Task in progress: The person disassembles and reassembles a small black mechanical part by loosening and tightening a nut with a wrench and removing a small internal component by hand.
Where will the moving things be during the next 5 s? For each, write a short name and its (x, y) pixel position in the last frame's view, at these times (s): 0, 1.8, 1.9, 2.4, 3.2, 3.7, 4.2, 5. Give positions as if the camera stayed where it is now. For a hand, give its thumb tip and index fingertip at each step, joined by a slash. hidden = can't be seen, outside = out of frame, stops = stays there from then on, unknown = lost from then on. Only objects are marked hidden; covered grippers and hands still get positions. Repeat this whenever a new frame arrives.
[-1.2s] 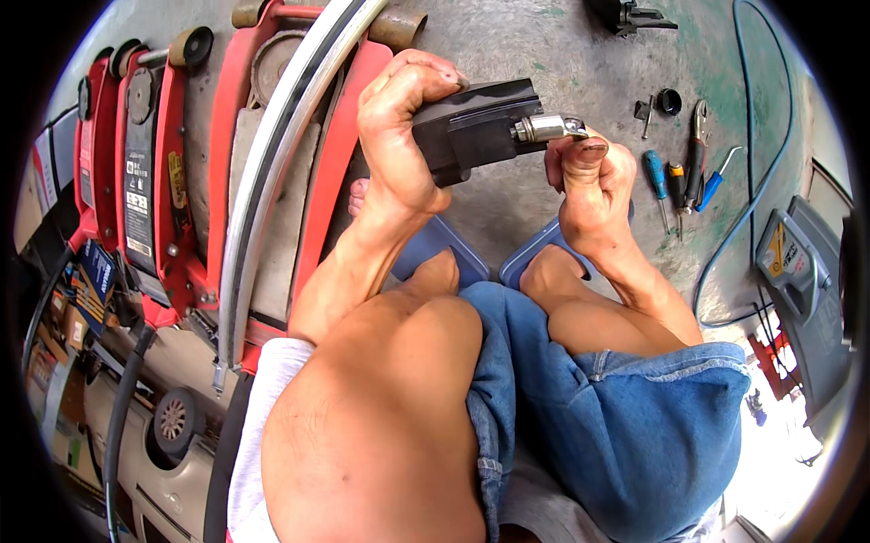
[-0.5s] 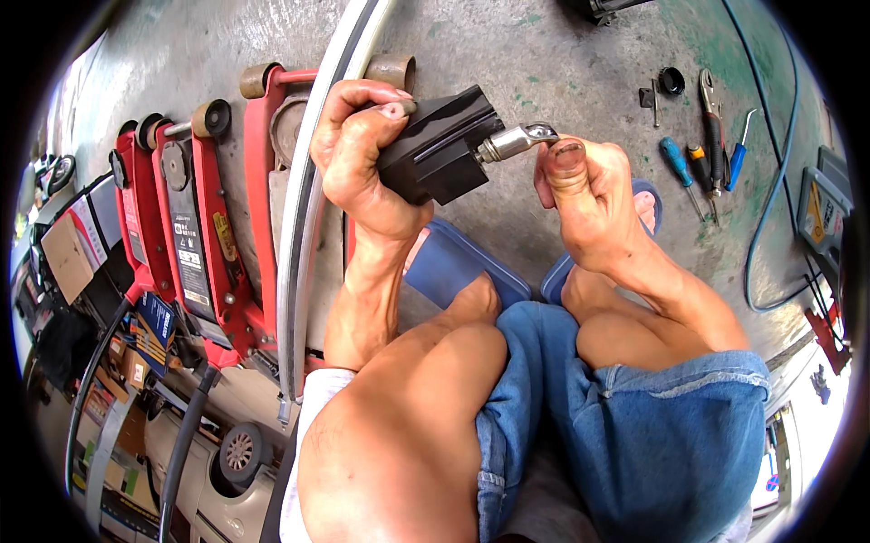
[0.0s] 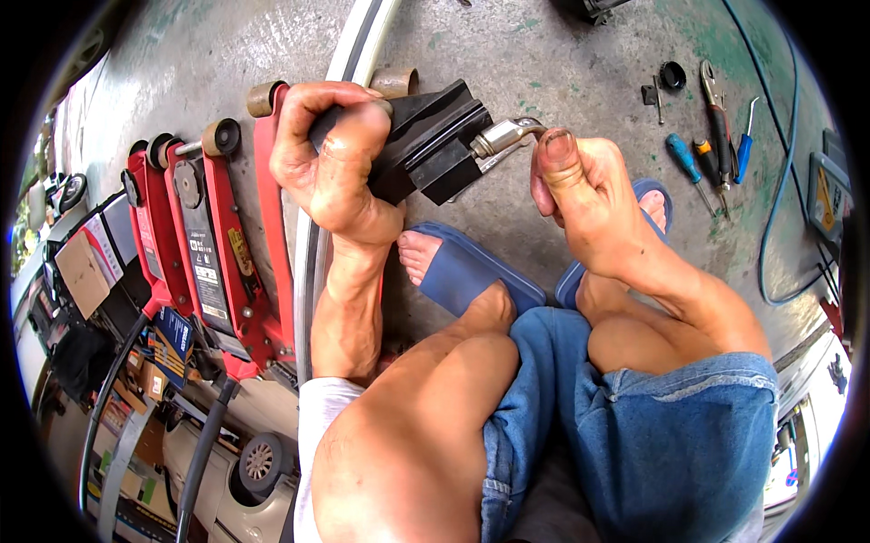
black plastic clamp block with bolt and nut: (419, 141) (469, 173) (472, 174) (517, 206) (506, 184) (466, 167) (458, 190) (469, 188)
L-shaped metal socket wrench: (525, 126) (519, 143) (525, 144) (568, 172) (587, 129) (566, 136) (545, 155) (545, 146)
left hand: (369, 118)/(372, 118) (432, 146)/(464, 140) (433, 146)/(466, 142) (487, 158)/(517, 168) (458, 145)/(479, 143) (411, 147)/(429, 144) (442, 170)/(413, 145) (474, 170)/(452, 150)
right hand: (549, 134)/(561, 205) (530, 149)/(552, 188) (532, 153)/(555, 189) (550, 180)/(572, 172) (586, 147)/(580, 159) (578, 144)/(581, 193) (554, 164)/(587, 218) (550, 155)/(581, 193)

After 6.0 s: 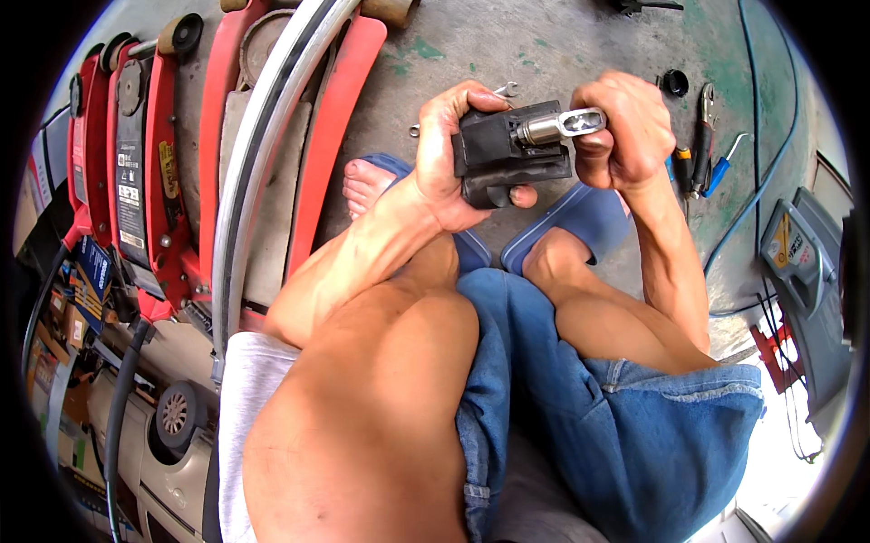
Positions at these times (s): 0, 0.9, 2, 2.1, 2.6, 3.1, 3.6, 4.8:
black plastic clamp block with bolt and nut: (508, 153) (498, 122) (486, 114) (485, 114) (477, 100) (485, 112) (489, 131) (487, 114)
L-shaped metal socket wrench: (580, 122) (611, 97) (581, 98) (579, 98) (576, 95) (574, 108) (570, 115) (595, 76)
left hand: (491, 94)/(540, 112) (458, 73)/(494, 79) (428, 62)/(455, 64) (429, 62)/(455, 63) (426, 63)/(444, 58) (442, 72)/(460, 65) (444, 80)/(476, 84) (445, 71)/(475, 72)
right hand: (570, 123)/(580, 98) (603, 113)/(599, 118) unknown

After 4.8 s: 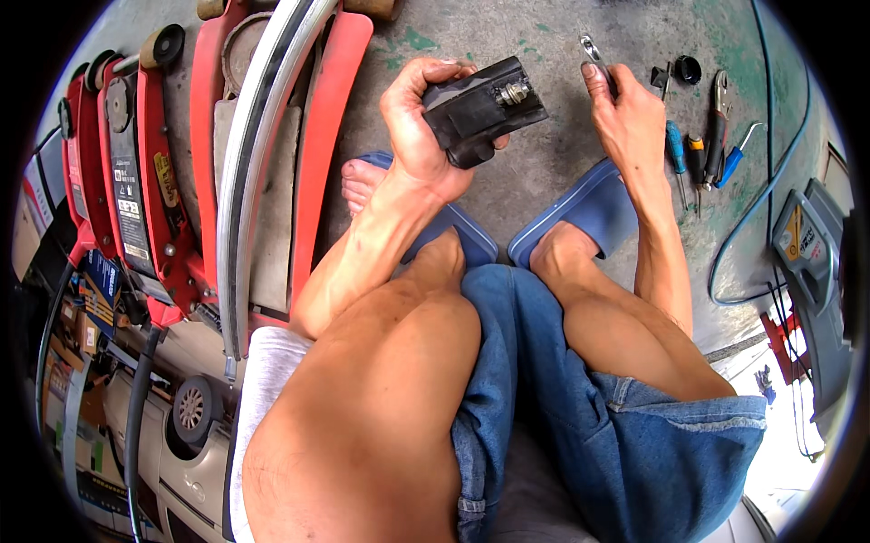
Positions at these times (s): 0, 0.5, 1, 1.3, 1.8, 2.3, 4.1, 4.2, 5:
black plastic clamp block with bolt and nut: (481, 111) (483, 108) (482, 104) (483, 103) (481, 103) hidden (468, 127) stops
L-shaped metal socket wrench: (598, 62) (574, 66) (574, 65) (575, 67) (574, 67) (575, 68) hidden (574, 65) (574, 65)
right hand: (589, 69)/(607, 88) (579, 77)/(592, 78) (572, 77)/(586, 73) stops

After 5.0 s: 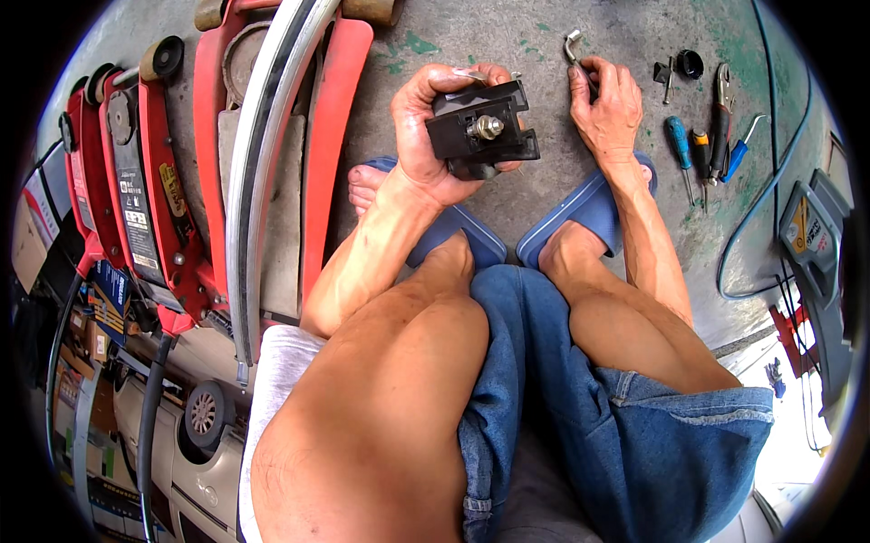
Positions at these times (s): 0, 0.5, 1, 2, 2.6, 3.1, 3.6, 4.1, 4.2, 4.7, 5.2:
black plastic clamp block with bolt and nut: (480, 129) (480, 129) (481, 125) (482, 128) (490, 138) (495, 146) (495, 145) (495, 143) (494, 141) (485, 140) (493, 138)
left hand: (459, 71)/(498, 84) (454, 71)/(490, 82) (450, 66)/(488, 79) (439, 74)/(464, 78) (463, 81)/(482, 86) (474, 91)/(491, 95) (471, 87)/(499, 96) (470, 83)/(495, 91) (470, 85)/(497, 92) (455, 86)/(476, 91) (464, 81)/(485, 87)

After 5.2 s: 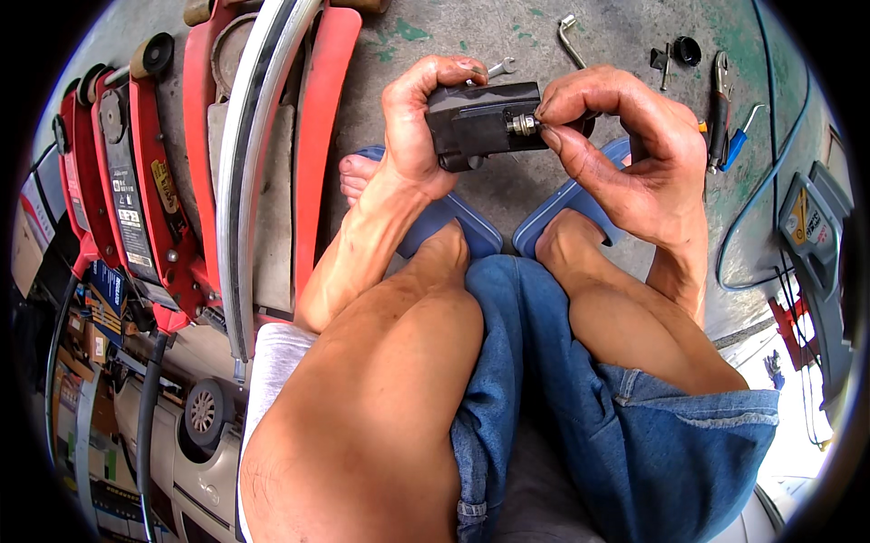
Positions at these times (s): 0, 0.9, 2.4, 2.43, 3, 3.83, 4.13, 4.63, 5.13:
black plastic clamp block with bolt and nut: (481, 124) (476, 117) (468, 104) (468, 104) (457, 96) (467, 96) (466, 97) (469, 101) (469, 106)
left hand: (450, 66)/(472, 72) (433, 62)/(465, 66) (475, 47)/(465, 36) (474, 48)/(465, 37) (389, 38)/(435, 33) (405, 36)/(465, 43) (410, 38)/(462, 47) (417, 44)/(447, 49) (435, 51)/(456, 57)
right hand: (563, 136)/(561, 113) (554, 123)/(555, 100) (551, 86)/(552, 58) (551, 86)/(552, 58) (551, 100)/(555, 64) (549, 104)/(557, 59) (552, 108)/(559, 64) (544, 112)/(549, 74) (544, 112)/(552, 73)

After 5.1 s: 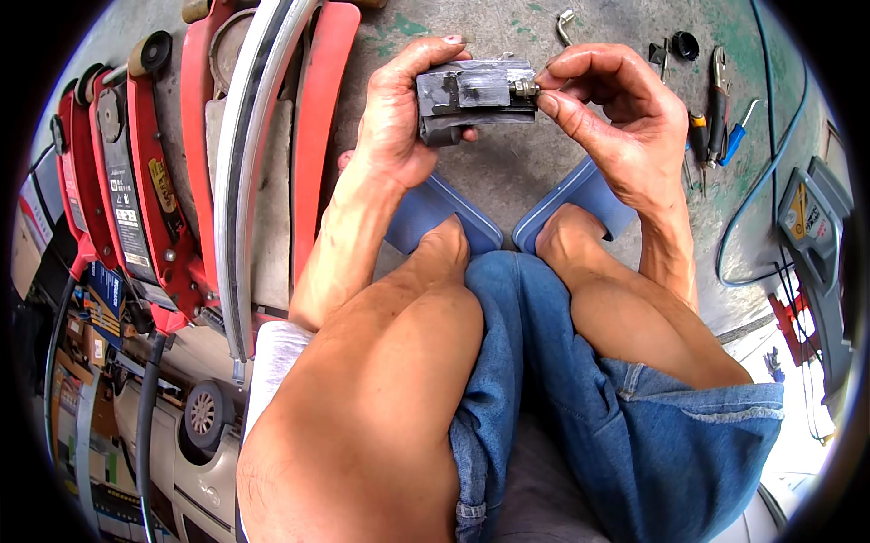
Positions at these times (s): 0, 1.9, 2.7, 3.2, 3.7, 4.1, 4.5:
left hand: (438, 41)/(460, 48) (431, 42)/(454, 47) (433, 45)/(456, 47) (417, 42)/(447, 44) (418, 45)/(449, 45) (425, 45)/(445, 41) (413, 53)/(458, 48)

